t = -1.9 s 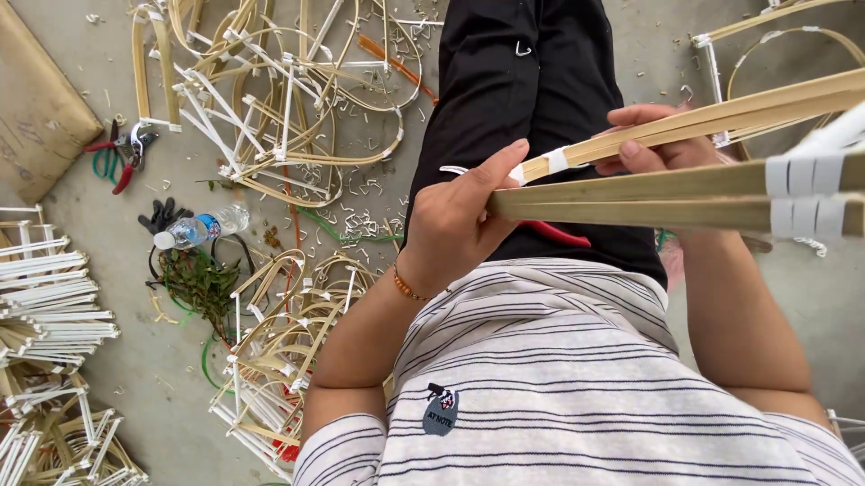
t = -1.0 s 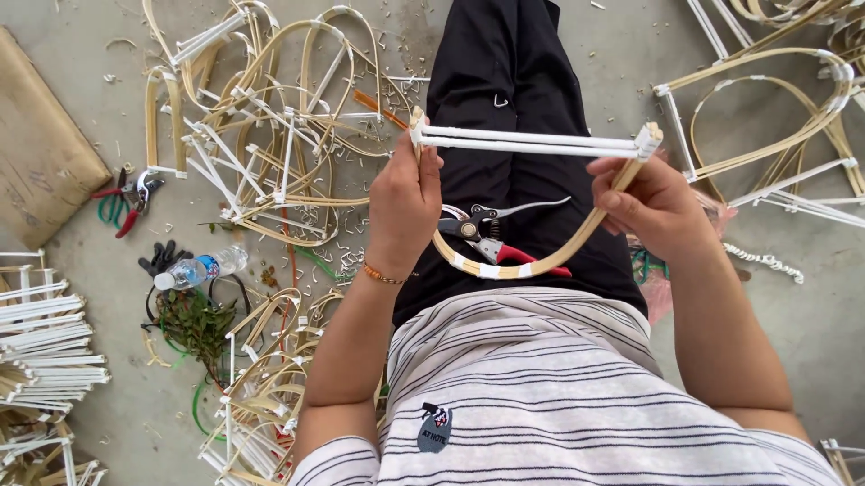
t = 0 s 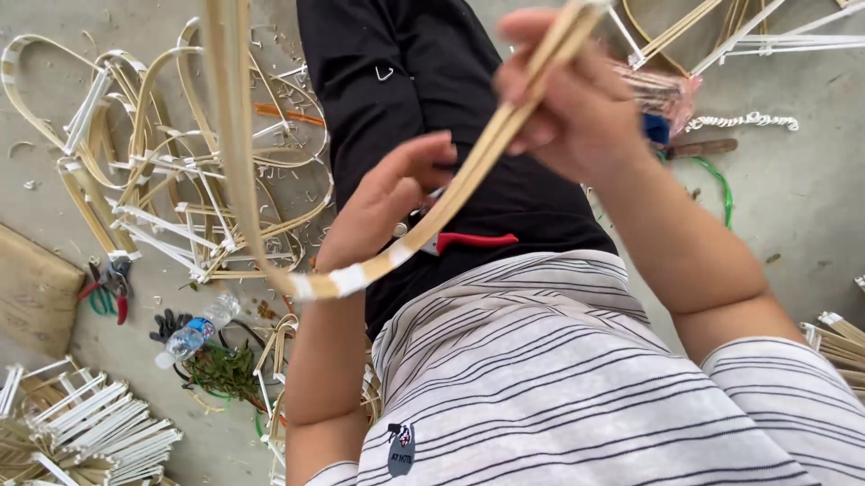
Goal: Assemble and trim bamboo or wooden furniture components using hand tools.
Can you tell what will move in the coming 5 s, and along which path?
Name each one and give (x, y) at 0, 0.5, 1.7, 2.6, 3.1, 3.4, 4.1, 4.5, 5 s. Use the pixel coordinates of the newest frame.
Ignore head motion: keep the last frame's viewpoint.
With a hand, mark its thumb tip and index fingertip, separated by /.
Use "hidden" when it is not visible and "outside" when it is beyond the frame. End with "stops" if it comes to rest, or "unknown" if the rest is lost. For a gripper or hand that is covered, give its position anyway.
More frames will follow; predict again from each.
U-shaped bamboo frame with white crossbars: (392, 135) (458, 246) (448, 333) (457, 287) (436, 153) (436, 153) (418, 95) (444, 91) (421, 85)
red-handled pruning shears: (453, 236) (439, 212) (502, 218) (501, 180) (579, 104) hidden hidden hidden hidden
blue cloth: (654, 128) (654, 128) (654, 128) (654, 128) (654, 128) (632, 88) (591, 39) (372, 126) (361, 169)
left hand: (422, 183)/(442, 141) (394, 127)/(419, 132) (414, 208)/(429, 186) (429, 176)/(443, 165) (375, 113)/(349, 67) (394, 189)/(352, 163) (392, 186)/(394, 159) (404, 198)/(403, 159) (392, 208)/(398, 168)
right hand: (557, 70)/(517, 35) (436, 217)/(424, 174) (543, 269)/(503, 190) (534, 212)/(519, 177) (586, 136)/(606, 98) (590, 124)/(603, 95) (603, 23)/(601, 23) (384, 135)/(404, 119) (383, 152)/(395, 78)

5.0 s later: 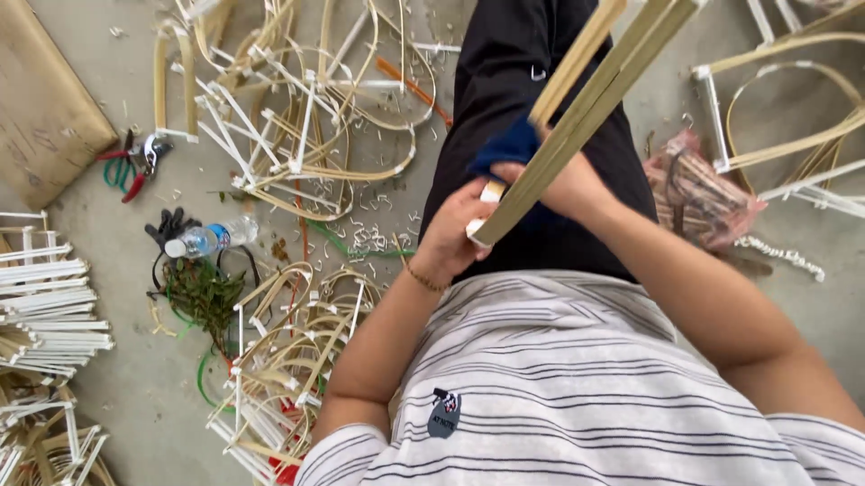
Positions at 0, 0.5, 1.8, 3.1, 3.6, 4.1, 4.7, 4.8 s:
U-shaped bamboo frame with white crossbars: (574, 108) (571, 101) (527, 137) (468, 148) (595, 106) (569, 115) (519, 105) (534, 105)
blue cloth: (511, 151) (600, 65) (500, 137) (560, 143) (588, 163) (542, 138) (528, 165) (522, 175)
left hand: (498, 201)/(513, 170) (495, 213)/(516, 185) (506, 189)/(514, 168) (473, 150)/(486, 135) (467, 181)/(503, 173) (508, 193)/(523, 166) (497, 190)/(506, 174) (498, 190)/(505, 178)
right hand: (512, 150)/(554, 92) (567, 63)/(568, 60) (505, 143)/(523, 147) (558, 126)/(529, 138) (574, 119)/(563, 126) (521, 129)/(538, 101) (527, 169)/(527, 140) (511, 165)/(530, 146)

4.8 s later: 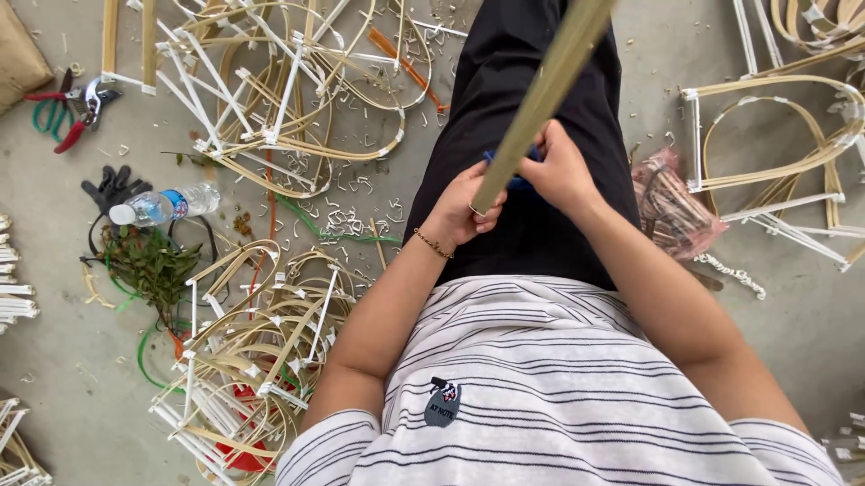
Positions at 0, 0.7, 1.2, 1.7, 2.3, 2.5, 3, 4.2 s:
U-shaped bamboo frame with white crossbars: (543, 94) (554, 88) (539, 76) (534, 152) (316, 43) (297, 8) stops
blue cloth: (520, 165) (582, 111) (656, 194) stops
U-shaped bamboo frame with white crossbars: (773, 132) (773, 132) (773, 132) (773, 132) (773, 132) (773, 132) (763, 150) (532, 126)
left hand: (494, 178)/(503, 166) (507, 199)/(524, 177) (493, 197)/(524, 194) (486, 165)/(476, 120) (286, 85)/(297, 84) (350, 111)/(342, 104) (492, 160)/(486, 159) (474, 124)/(499, 99)
right hand: (510, 153)/(530, 137) (549, 104)/(599, 77) (616, 166)/(617, 129) (629, 153)/(617, 165) (675, 164)/(684, 125) (657, 163)/(671, 147) (655, 179)/(671, 175) (578, 251)/(575, 224)

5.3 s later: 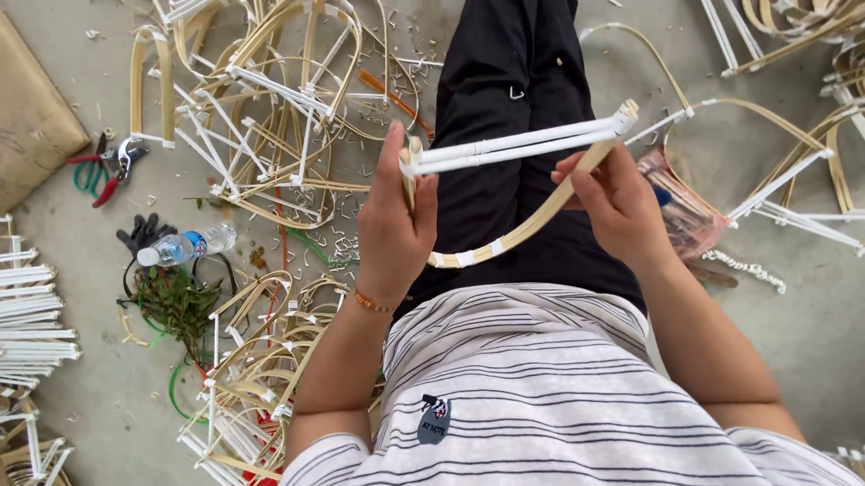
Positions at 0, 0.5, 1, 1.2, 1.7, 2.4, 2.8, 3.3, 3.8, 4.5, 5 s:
U-shaped bamboo frame with white crossbars: (511, 189) (464, 217) (402, 166) (279, 60) (328, 27) stops
U-shaped bamboo frame with white crossbars: (635, 84) (635, 84) (635, 84) (635, 84) (635, 84) (610, 152) (581, 133) (516, 135) (530, 167) (616, 191) (541, 175)
left hand: (431, 175)/(394, 127) (387, 167)/(363, 129) (323, 136)/(331, 141) (243, 124)/(255, 123) (494, 186)/(476, 146) (520, 117)/(487, 58) (462, 115)/(478, 83) (464, 126)/(489, 105) (440, 145)/(444, 120) (536, 265)/(526, 206) (435, 159)/(433, 124)
right hand: (577, 173)/(573, 162) (565, 220)/(567, 205) (528, 232)/(539, 165) (619, 178)/(638, 143) (602, 155)/(610, 153) (706, 214)/(700, 199) (614, 224)/(607, 180) (584, 264)/(586, 243) (581, 231)/(583, 183) (632, 176)/(618, 138) (613, 232)/(617, 186)

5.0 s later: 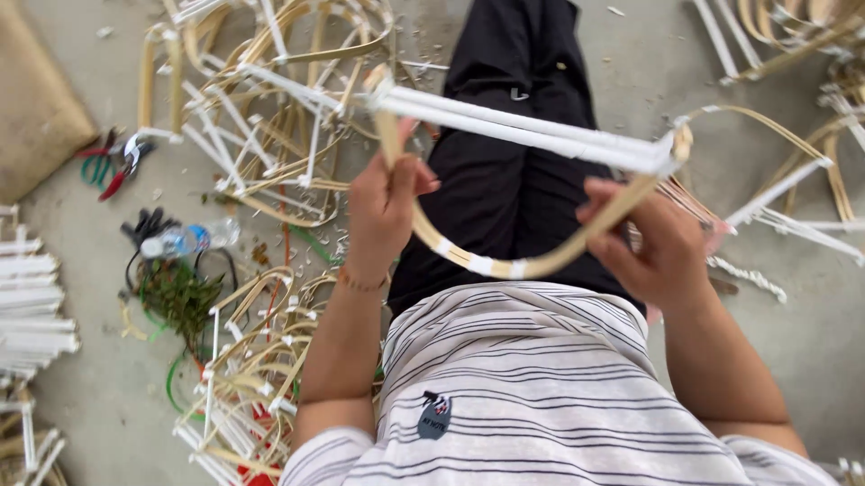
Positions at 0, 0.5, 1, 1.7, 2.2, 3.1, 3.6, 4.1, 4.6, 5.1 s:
U-shaped bamboo frame with white crossbars: (520, 175) (551, 193) (264, 57) (266, 65) stops
U-shaped bamboo frame with white crossbars: (750, 162) (750, 162) (750, 162) (760, 195) (587, 99) (526, 172) (551, 154) (582, 143) (710, 208) (580, 203)
left hand: (410, 157)/(409, 122) (439, 159)/(458, 126) (275, 127)/(287, 130) (387, 180)/(390, 177) (485, 128)/(494, 125) (454, 163)/(460, 151) (472, 189)/(474, 171) (488, 187)/(477, 148) (527, 263)/(530, 231) (508, 164)/(501, 120)
right hand: (592, 233)/(596, 186) (567, 284)/(592, 213) (651, 181)/(668, 164) (651, 172)/(670, 167) (596, 210)/(575, 192) (561, 274)/(573, 226) (602, 213)/(625, 153) (685, 183)/(691, 120) (692, 196)/(694, 166) (646, 228)/(643, 212)

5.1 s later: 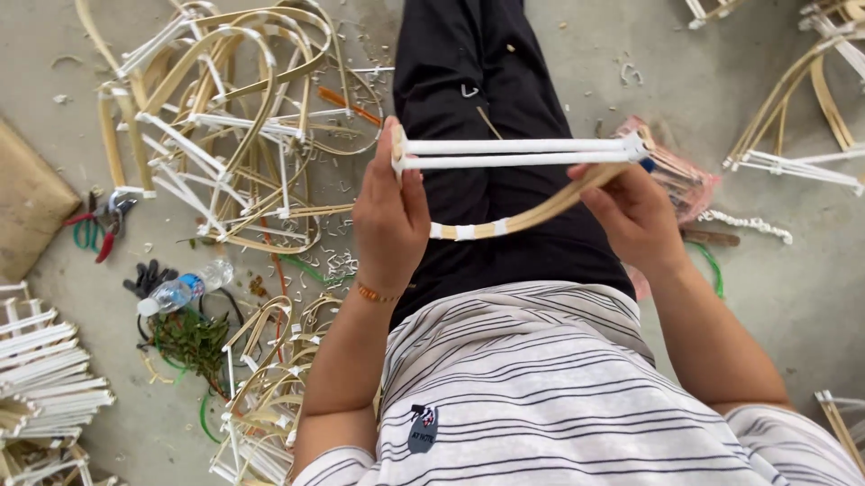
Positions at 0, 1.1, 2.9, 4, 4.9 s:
U-shaped bamboo frame with white crossbars: (514, 182) (225, 136) (230, 107) stops
left hand: (412, 166)/(388, 124) (229, 218)/(234, 220) (454, 127)/(418, 91) (459, 126)/(428, 95) (428, 108)/(423, 84)
right hand: (587, 193)/(582, 176) (682, 167)/(701, 155) outside outside (601, 23)/(580, 39)

